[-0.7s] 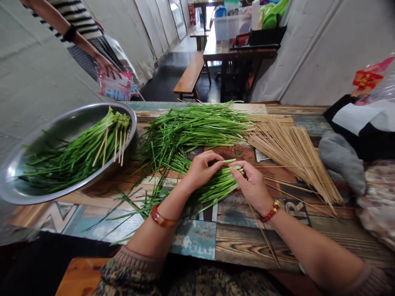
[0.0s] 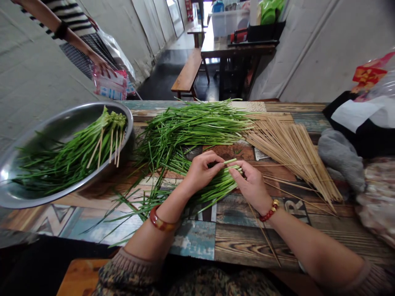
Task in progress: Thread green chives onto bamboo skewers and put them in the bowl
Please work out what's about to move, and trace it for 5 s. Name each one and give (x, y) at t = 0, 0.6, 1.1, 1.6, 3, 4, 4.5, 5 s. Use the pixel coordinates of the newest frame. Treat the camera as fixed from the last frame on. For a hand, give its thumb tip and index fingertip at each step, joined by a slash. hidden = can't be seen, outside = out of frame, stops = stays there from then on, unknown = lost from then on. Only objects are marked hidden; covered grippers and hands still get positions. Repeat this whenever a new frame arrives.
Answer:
bunch of green chives: (216, 186) (215, 190) (215, 189) (205, 178) (232, 187) (225, 191) (224, 182) (238, 182)
bamboo skewer: (257, 220) (256, 222) (256, 222) (252, 207) (267, 151) (253, 150) (264, 144) (283, 161)
left hand: (224, 164)/(226, 166) (225, 167)/(227, 169) (226, 168)/(227, 174) (217, 164)/(216, 165) (258, 156)/(247, 150) (248, 157)/(241, 152) (247, 179)/(235, 156) (249, 176)/(259, 173)
right hand: (231, 169)/(228, 168) (231, 171)/(231, 161) (231, 171)/(233, 166) (238, 169)/(230, 163) (270, 151)/(269, 168) (257, 154)/(252, 165) (263, 147)/(256, 156) (288, 162)/(280, 139)

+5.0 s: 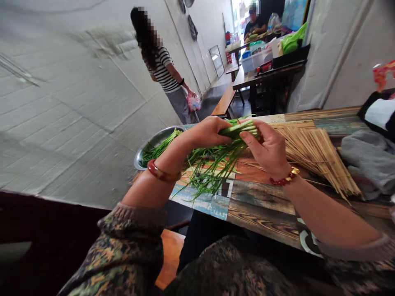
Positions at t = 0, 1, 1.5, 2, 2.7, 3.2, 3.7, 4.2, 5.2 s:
bunch of green chives: (223, 144) (257, 119) (244, 126) (206, 152) (210, 173) (211, 168) (218, 171) (218, 174) (226, 173)
bamboo skewer: (258, 142) (287, 162) (281, 130) (263, 168) (250, 197) (249, 197) (250, 201) (247, 200) (248, 195)
single green chive stalk: hidden hidden hidden hidden hidden hidden hidden (219, 157) (237, 154)
right hand: (241, 134)/(239, 126) (290, 105)/(289, 114) (278, 111)/(280, 112) (238, 142)/(237, 143) (244, 160)/(241, 165) (240, 162)/(240, 163) (240, 165)/(242, 165) (238, 165)/(241, 165) (241, 164)/(241, 163)

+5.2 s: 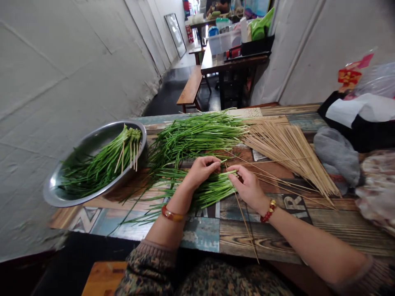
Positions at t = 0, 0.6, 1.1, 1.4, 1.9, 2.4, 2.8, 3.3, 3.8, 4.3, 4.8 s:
left hand: (222, 164)/(223, 167) (221, 165)/(222, 167) (221, 166)/(221, 170) (221, 166)/(221, 170) (221, 165)/(221, 170) (221, 166)/(220, 170) (221, 166)/(219, 173) (222, 168)/(220, 174) (223, 169)/(223, 175) (222, 167)/(220, 174) (223, 171)/(223, 176)
right hand: (229, 175)/(227, 172) (229, 177)/(223, 166) (229, 178)/(222, 168) (229, 179)/(222, 168) (229, 178)/(221, 168) (229, 179)/(221, 168) (229, 179)/(221, 169) (228, 180)/(221, 170) (228, 179)/(222, 172) (229, 179)/(222, 170) (229, 179)/(226, 164)

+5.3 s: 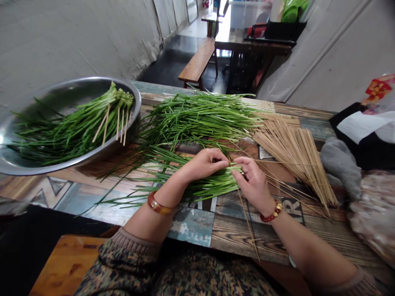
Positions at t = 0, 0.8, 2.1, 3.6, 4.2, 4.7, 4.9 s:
left hand: (228, 164)/(229, 169) (225, 159)/(228, 161) (226, 152)/(229, 152) (228, 154)/(226, 160) (227, 157)/(225, 161) stops
right hand: (233, 172)/(234, 162) (233, 171)/(232, 163) (232, 170)/(230, 161) (231, 172)/(225, 162) stops

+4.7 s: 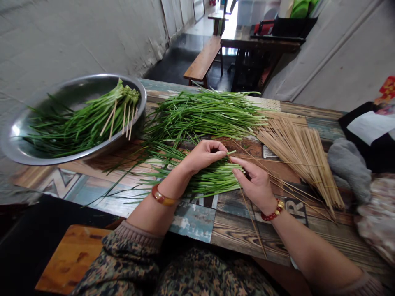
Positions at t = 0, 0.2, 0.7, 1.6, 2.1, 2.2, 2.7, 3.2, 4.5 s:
right hand: (235, 170)/(229, 159) (235, 170)/(229, 159) (235, 170)/(229, 160) (234, 170)/(236, 156) (235, 170)/(237, 151) (234, 170)/(237, 151) (235, 171)/(237, 148) (235, 171)/(237, 148) (235, 169)/(238, 155)

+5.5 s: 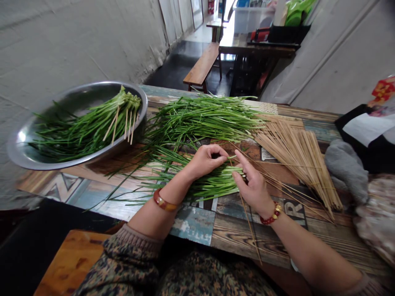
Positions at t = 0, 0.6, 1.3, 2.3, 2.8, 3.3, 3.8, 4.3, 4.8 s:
bunch of green chives: (211, 183) (211, 183) (211, 183) (211, 183) (212, 183) (213, 178) (211, 175) (206, 176) (204, 176)
left hand: (228, 158)/(229, 161) (228, 159)/(228, 162) (228, 159)/(228, 163) (229, 163)/(232, 164) (231, 168)/(229, 172) (225, 158)/(229, 160) (204, 135)/(208, 133) (201, 156)/(201, 160) (181, 145)/(179, 147)
right hand: (236, 173)/(235, 150) (236, 172)/(235, 152) (236, 172)/(234, 153) (233, 172)/(236, 156) (232, 174)/(235, 156) (246, 162)/(235, 155) (245, 160)/(233, 155) (233, 168)/(229, 161) (233, 168)/(229, 162)

